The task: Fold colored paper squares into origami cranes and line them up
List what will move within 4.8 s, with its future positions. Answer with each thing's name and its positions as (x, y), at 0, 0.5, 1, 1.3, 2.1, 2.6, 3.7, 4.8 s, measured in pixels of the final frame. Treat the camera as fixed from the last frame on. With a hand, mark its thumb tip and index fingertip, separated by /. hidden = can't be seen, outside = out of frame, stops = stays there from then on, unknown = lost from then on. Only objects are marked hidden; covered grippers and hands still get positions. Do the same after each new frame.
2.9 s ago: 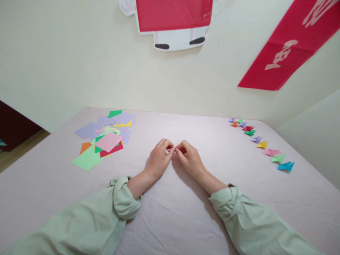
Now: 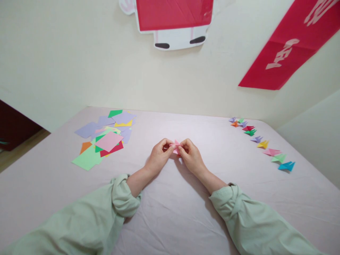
left hand: (176, 145)/(175, 147) (176, 145)/(175, 147) (172, 143)/(173, 145) (173, 146)/(175, 151) (175, 148)/(176, 156) (175, 148)/(175, 156) (177, 151)/(174, 155) (175, 150)/(174, 149)

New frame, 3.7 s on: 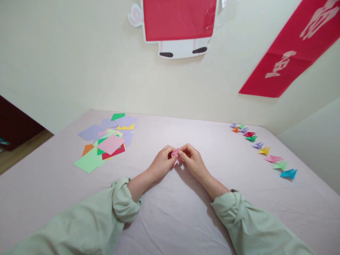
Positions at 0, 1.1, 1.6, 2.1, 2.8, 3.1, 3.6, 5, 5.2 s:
left hand: (178, 155)/(175, 159) (176, 155)/(175, 153) (176, 154)/(177, 153) (177, 153)/(177, 153) (177, 154)/(177, 155) stops

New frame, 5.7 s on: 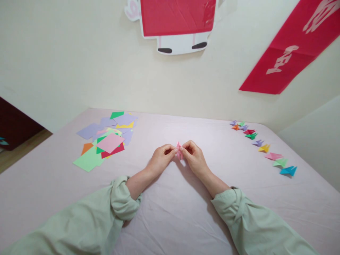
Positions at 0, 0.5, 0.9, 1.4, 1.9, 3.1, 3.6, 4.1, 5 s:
left hand: (179, 150)/(179, 154) (178, 151)/(179, 154) (177, 148)/(176, 152) (179, 149)/(176, 153) (174, 145)/(173, 154) (177, 148)/(172, 155) (178, 147)/(176, 152) (178, 148)/(175, 153) (178, 150)/(176, 153)
right hand: (180, 148)/(183, 151) (178, 148)/(182, 152) (176, 151)/(179, 154) (175, 152)/(180, 159) (175, 154)/(179, 160) (177, 149)/(180, 159) (175, 151)/(183, 164) (177, 149)/(181, 163) (178, 149)/(181, 155)

